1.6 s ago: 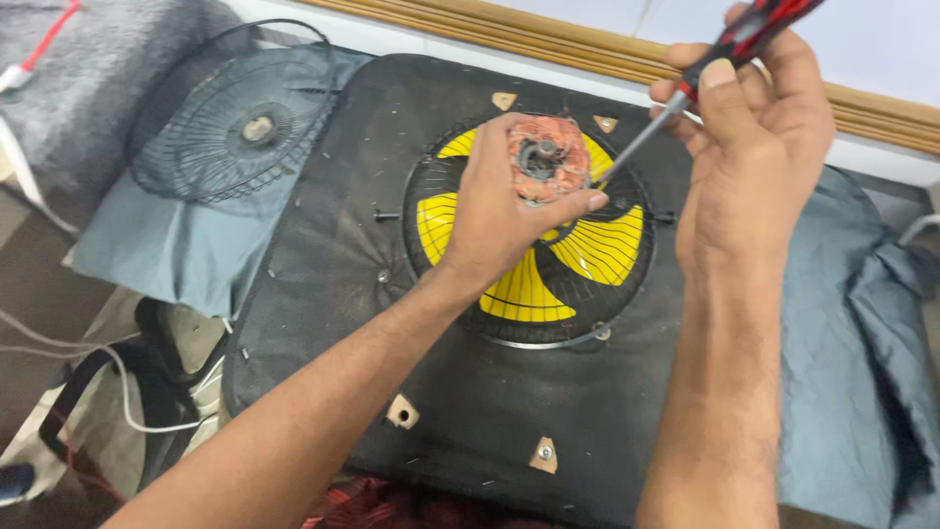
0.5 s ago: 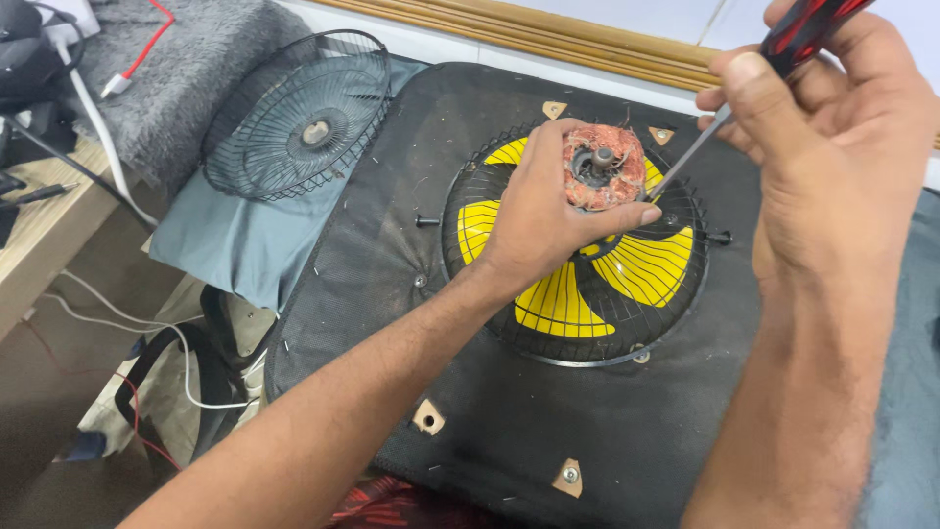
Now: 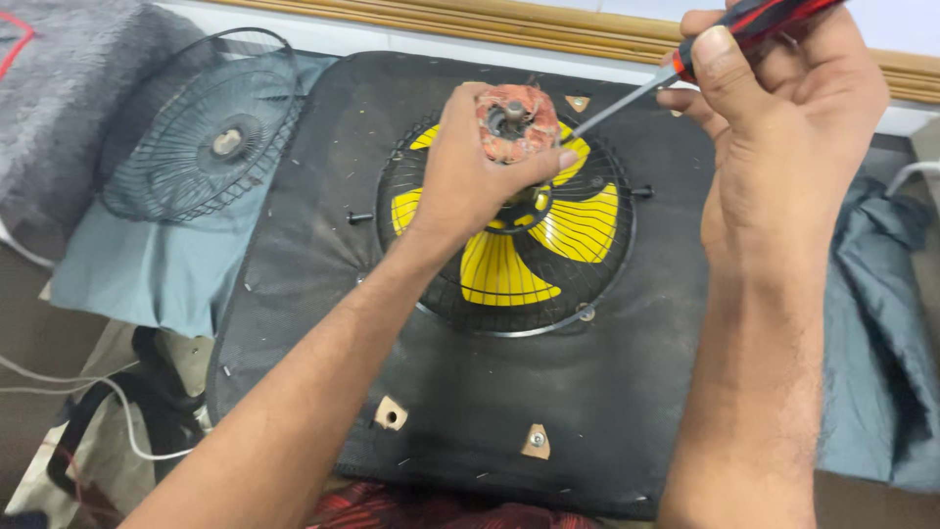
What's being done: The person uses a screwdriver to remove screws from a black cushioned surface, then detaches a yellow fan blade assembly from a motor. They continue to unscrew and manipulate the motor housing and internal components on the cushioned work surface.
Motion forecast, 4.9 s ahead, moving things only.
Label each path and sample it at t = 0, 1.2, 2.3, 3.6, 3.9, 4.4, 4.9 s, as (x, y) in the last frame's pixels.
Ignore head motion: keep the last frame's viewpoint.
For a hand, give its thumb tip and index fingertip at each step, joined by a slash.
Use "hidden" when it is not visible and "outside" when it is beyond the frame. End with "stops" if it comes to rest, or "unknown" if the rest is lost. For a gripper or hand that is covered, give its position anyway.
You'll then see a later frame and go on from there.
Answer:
red and black screwdriver: (693, 56) (629, 71) (717, 86) (632, 51) (601, 68) (613, 48) (615, 56)
right hand: (709, 34)/(745, 7) (620, 62)/(651, 33) (759, 40)/(792, 38) (647, 0)/(654, 13) (606, 19)/(630, 13) (586, 38)/(634, 9) (618, 13)/(647, 2)

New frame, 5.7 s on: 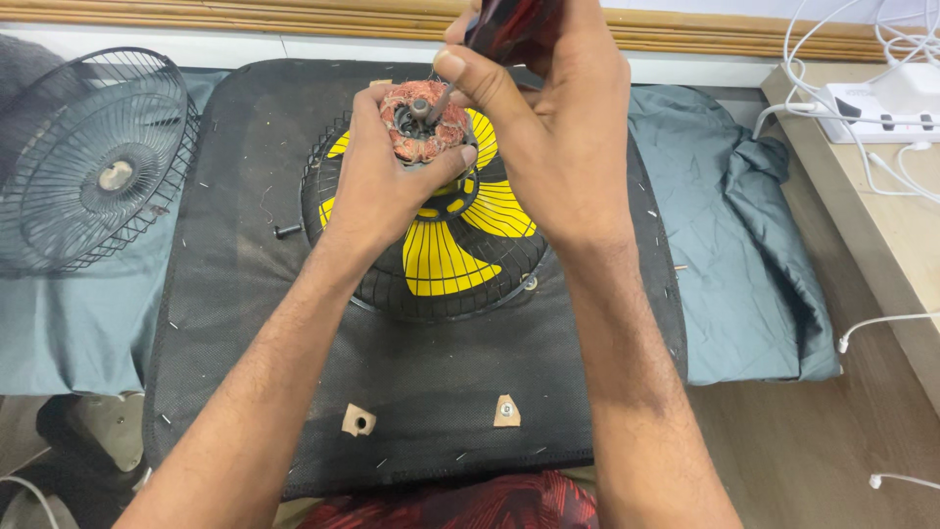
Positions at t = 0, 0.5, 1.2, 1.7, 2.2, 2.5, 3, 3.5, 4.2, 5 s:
red and black screwdriver: (492, 29) (533, 18) (535, 57) (541, 56) (556, 52) (594, 54) (567, 44) (595, 5) (629, 63) (643, 132)
left hand: (468, 155)/(399, 88) (464, 160)/(392, 88) (419, 130)/(402, 104) (417, 128)/(412, 102) (426, 130)/(400, 93) (474, 172)/(432, 69) (479, 150)/(452, 76) (475, 144)/(442, 79) (471, 147)/(434, 77) (465, 178)/(421, 58)
right hand: (448, 53)/(487, 12) outside (488, 80)/(520, 41) (492, 77)/(525, 41) (505, 68)/(538, 37) (594, 10)/outside (555, 4)/outside outside (593, 50)/(627, 36) (622, 112)/(640, 111)

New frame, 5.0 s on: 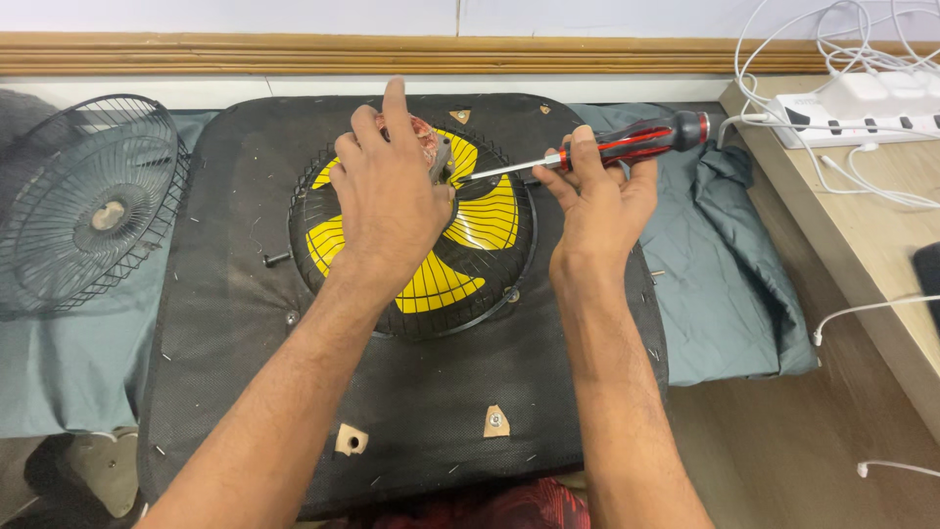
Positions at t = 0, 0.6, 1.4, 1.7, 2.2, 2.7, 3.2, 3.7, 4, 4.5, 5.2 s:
red and black screwdriver: (602, 150) (571, 135) (560, 103) (554, 97) (559, 106) (552, 94) (556, 103) (568, 121) (570, 128) stops
left hand: (445, 197)/(399, 91) (453, 201)/(403, 106) (455, 168)/(418, 108) (456, 170)/(418, 109) stops
right hand: (582, 133)/(599, 131) (533, 126)/(568, 117) (517, 98)/(555, 78) (517, 100)/(551, 84) (513, 102)/(547, 85) (512, 105)/(539, 72) (523, 102)/(555, 82) (533, 119)/(568, 98) (541, 121)/(568, 109) (541, 134)/(566, 113) (547, 127)/(570, 120)

